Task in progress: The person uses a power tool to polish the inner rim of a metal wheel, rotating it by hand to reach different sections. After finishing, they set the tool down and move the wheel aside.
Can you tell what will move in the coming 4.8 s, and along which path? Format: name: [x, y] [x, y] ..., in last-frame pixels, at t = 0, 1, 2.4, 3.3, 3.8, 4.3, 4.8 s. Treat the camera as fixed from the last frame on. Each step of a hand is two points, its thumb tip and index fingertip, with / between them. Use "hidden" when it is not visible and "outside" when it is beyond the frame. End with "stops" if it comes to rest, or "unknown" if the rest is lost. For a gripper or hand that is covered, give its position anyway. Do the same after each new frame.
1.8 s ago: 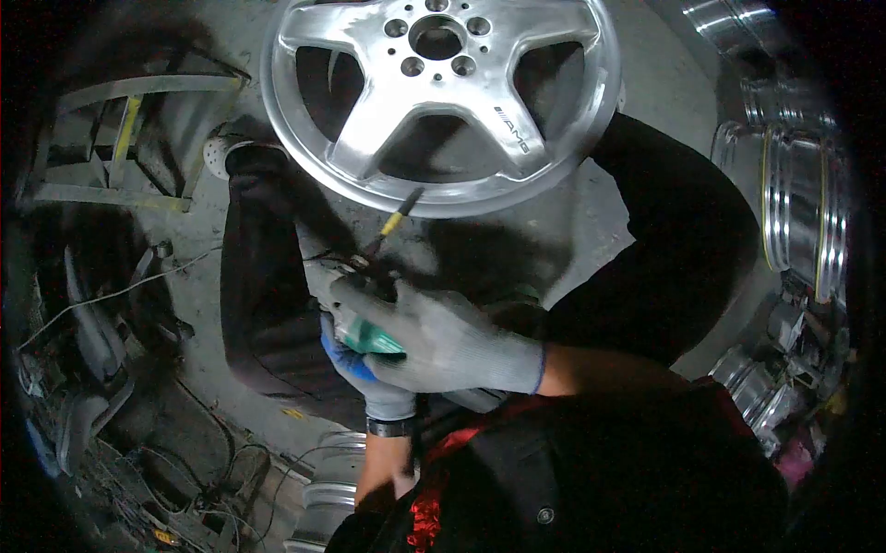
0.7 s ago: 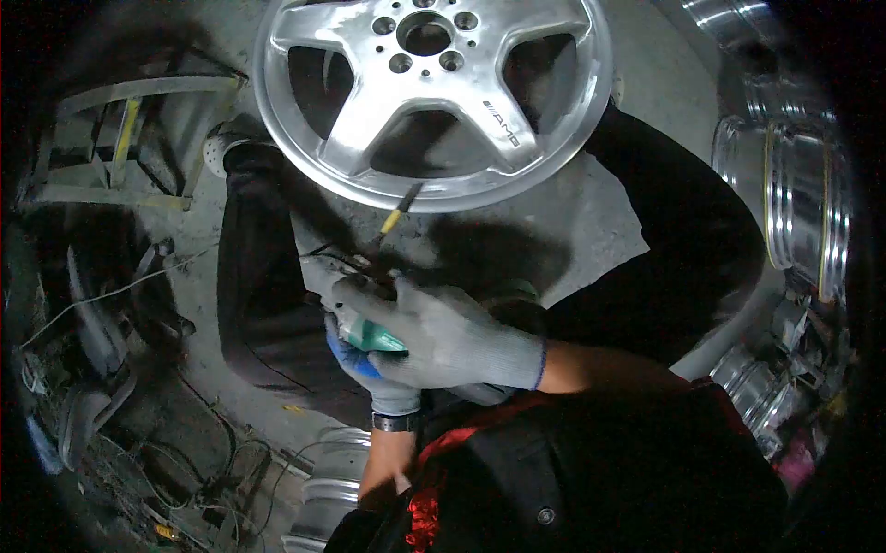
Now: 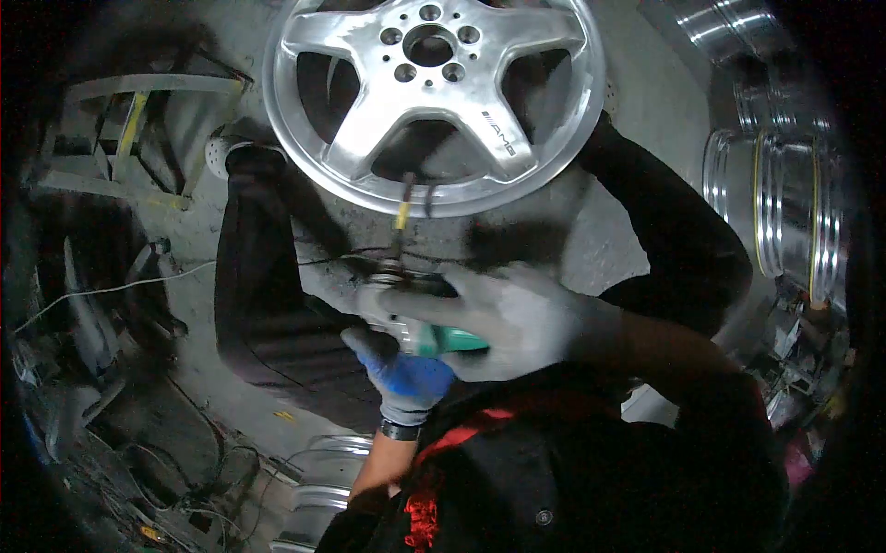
green and silver angle grinder: [432, 332] [409, 325] [418, 325] [426, 329] [385, 322] [406, 323] [446, 322]
left hand: [337, 328]/[383, 280] [344, 299]/[385, 273] [352, 294]/[388, 269] [366, 302]/[402, 277] [321, 295]/[354, 269] [344, 296]/[378, 272] [376, 295]/[414, 269]
right hand: [456, 353]/[391, 294] [428, 354]/[378, 283] [438, 357]/[393, 279] [450, 359]/[399, 294] [400, 347]/[347, 287] [424, 352]/[373, 282] [466, 350]/[417, 276]

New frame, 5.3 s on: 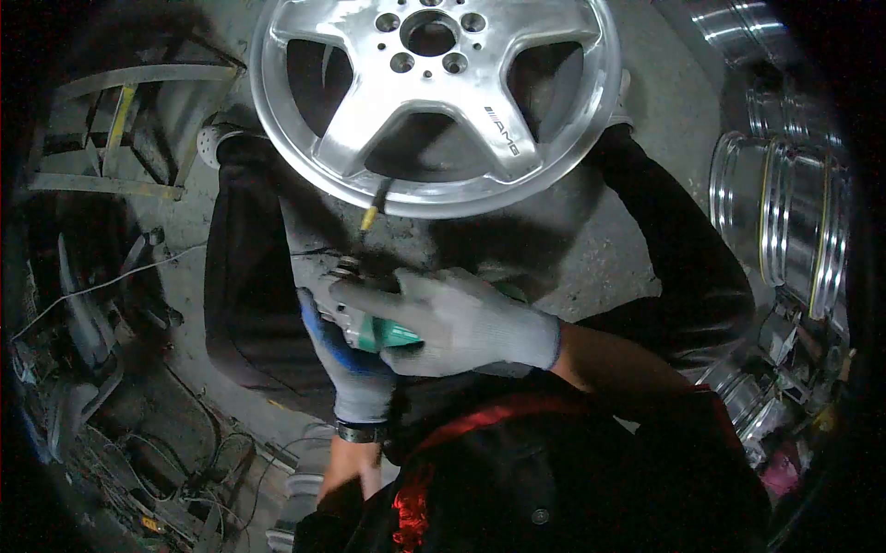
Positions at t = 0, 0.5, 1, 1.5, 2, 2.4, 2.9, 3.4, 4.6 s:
green and silver angle grinder: [377, 324] [380, 325] [408, 325] [390, 326] [390, 321] [392, 316] [357, 325] [358, 327] [416, 333]
left hand: [306, 295]/[343, 261] [311, 293]/[348, 263] [334, 289]/[377, 260] [314, 289]/[351, 257] [315, 285]/[354, 251] [317, 291]/[352, 251] [289, 298]/[325, 268] [293, 298]/[325, 268] [344, 300]/[386, 270]
right hand: [397, 353]/[344, 287] [397, 356]/[348, 280] [419, 360]/[378, 275] [404, 353]/[361, 277] [406, 349]/[366, 269] [411, 351]/[370, 270] [379, 352]/[328, 278] [382, 358]/[331, 285] [437, 360]/[387, 286]

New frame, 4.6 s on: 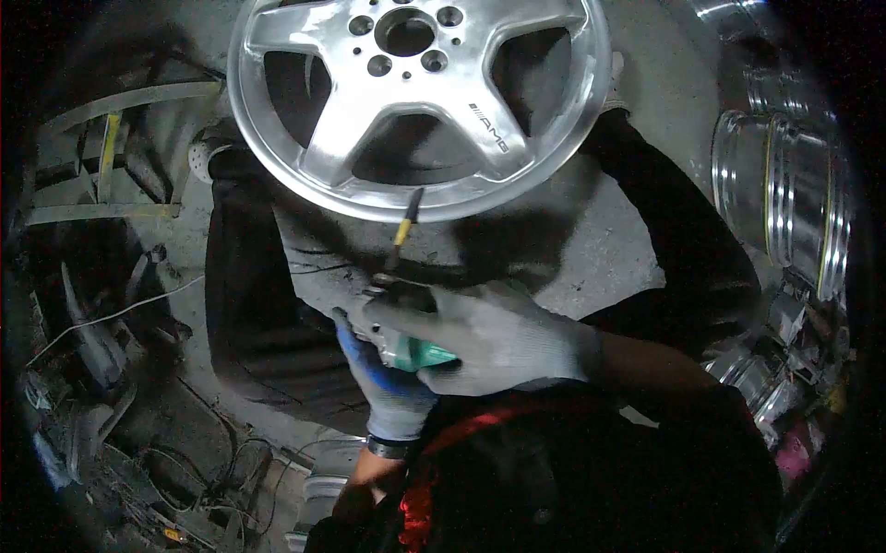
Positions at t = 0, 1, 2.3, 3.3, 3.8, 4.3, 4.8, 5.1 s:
green and silver angle grinder: [410, 344] [436, 329] [427, 302] [388, 284] [455, 297] [466, 304] [448, 322] [421, 325]
left hand: [338, 315]/[378, 281] [339, 306]/[391, 267] [335, 277]/[386, 245] [307, 258]/[361, 228] [369, 271]/[415, 246] [367, 282]/[416, 252] [362, 300]/[406, 267] [348, 302]/[392, 263]
right hand: [432, 371]/[375, 303] [468, 355]/[412, 281] [452, 334]/[408, 248] [426, 315]/[369, 220] [477, 328]/[436, 239] [483, 336]/[442, 251] [473, 351]/[427, 275] [456, 355]/[413, 289]

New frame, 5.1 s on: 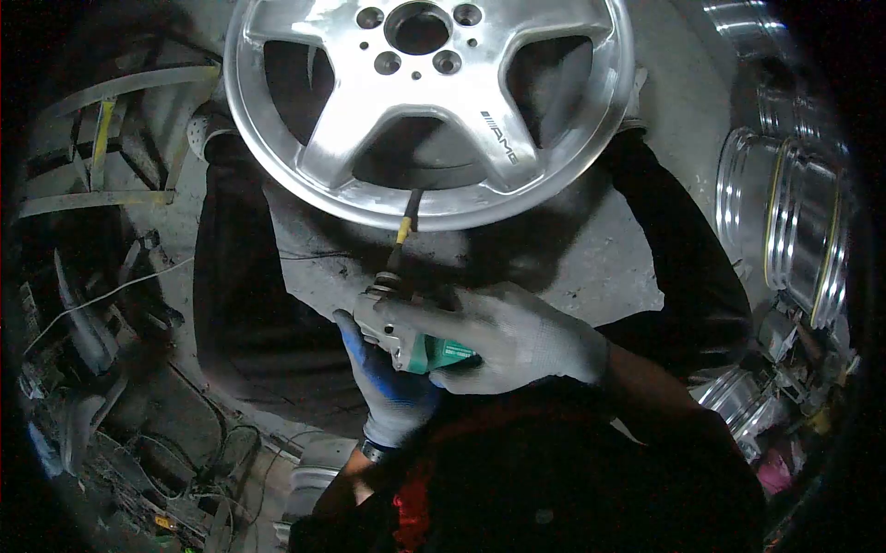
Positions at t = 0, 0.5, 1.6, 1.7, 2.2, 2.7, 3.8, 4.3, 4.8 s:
green and silver angle grinder: [419, 344] [392, 342] [378, 355] [388, 357] [385, 364] [369, 360] [445, 363] [558, 344] [550, 339]
left hand: [346, 316]/[391, 278] [317, 320]/[356, 278] [306, 329]/[344, 295] [316, 329]/[354, 297] [325, 326]/[361, 300] [309, 326]/[336, 305] [357, 347]/[399, 309] [513, 319]/[543, 303] [511, 323]/[527, 306]
right hand: [452, 374]/[413, 310] [425, 372]/[370, 304] [394, 382]/[335, 325] [411, 382]/[353, 327] [410, 387]/[353, 334] [383, 385]/[328, 333] [463, 388]/[424, 320] [555, 368]/[554, 288] [553, 349]/[544, 277]

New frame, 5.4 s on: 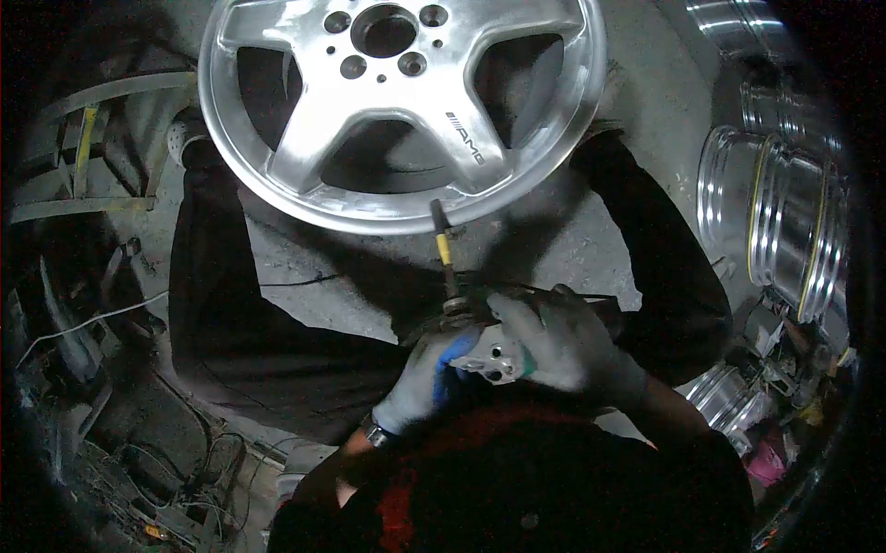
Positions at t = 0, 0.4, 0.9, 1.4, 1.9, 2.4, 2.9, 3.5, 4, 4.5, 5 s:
green and silver angle grinder: [505, 353] [499, 357] [488, 358] [460, 363] [479, 360] [485, 351] [421, 354] [419, 356] [466, 343] [477, 333] [444, 335]
left hand: [466, 332]/[481, 319] [458, 332]/[484, 317] [453, 340]/[475, 322] [418, 338]/[449, 323] [432, 339]/[459, 322] [436, 326]/[462, 313] [374, 323]/[407, 306] [369, 323]/[406, 311] [411, 302]/[445, 294] [418, 292]/[451, 286] [397, 293]/[426, 287]
right hand: [512, 348]/[504, 296] [515, 347]/[498, 303] [509, 342]/[494, 306] [479, 344]/[465, 307] [495, 345]/[483, 307] [503, 349]/[488, 298] [446, 359]/[427, 295] [440, 359]/[429, 301] [479, 353]/[472, 287] [478, 347]/[479, 277] [458, 347]/[451, 274]

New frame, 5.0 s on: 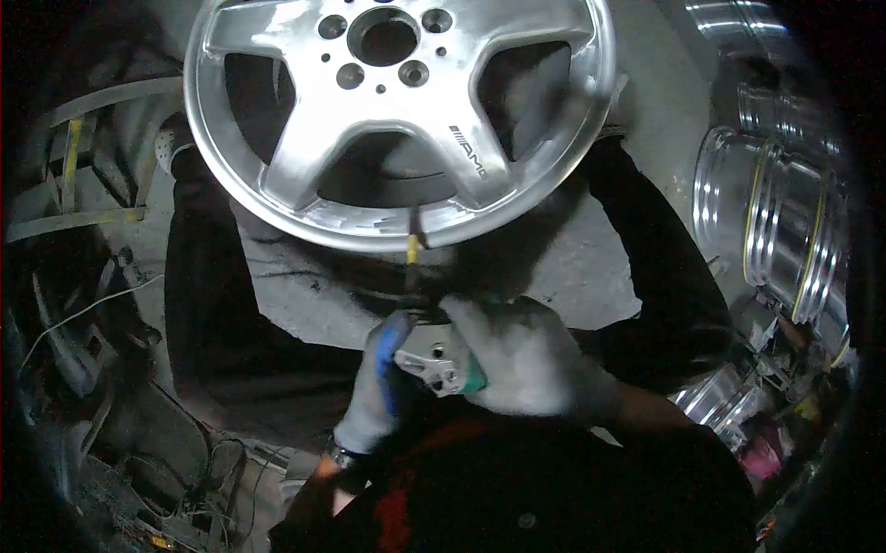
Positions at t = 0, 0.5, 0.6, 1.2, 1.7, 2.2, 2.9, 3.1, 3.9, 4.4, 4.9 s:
green and silver angle grinder: [451, 358] [424, 360] [454, 352] [465, 337] [465, 334] [383, 344] [334, 341] [386, 345] [431, 345] [397, 349] [348, 357]
left hand: [403, 317]/[431, 308] [370, 315]/[408, 310] [393, 302]/[430, 296] [396, 287]/[438, 285] [410, 293]/[436, 279] [331, 300]/[369, 291] [279, 300]/[321, 286] [319, 291]/[363, 284] [365, 288]/[408, 285] [335, 302]/[376, 293] [288, 313]/[331, 300]
right hand: [465, 368]/[458, 297] [449, 366]/[434, 296] [469, 363]/[461, 290] [473, 361]/[467, 278] [472, 361]/[467, 272] [414, 357]/[395, 285] [373, 351]/[353, 280] [410, 354]/[400, 281] [452, 364]/[446, 286] [424, 355]/[408, 285] [385, 369]/[365, 296]

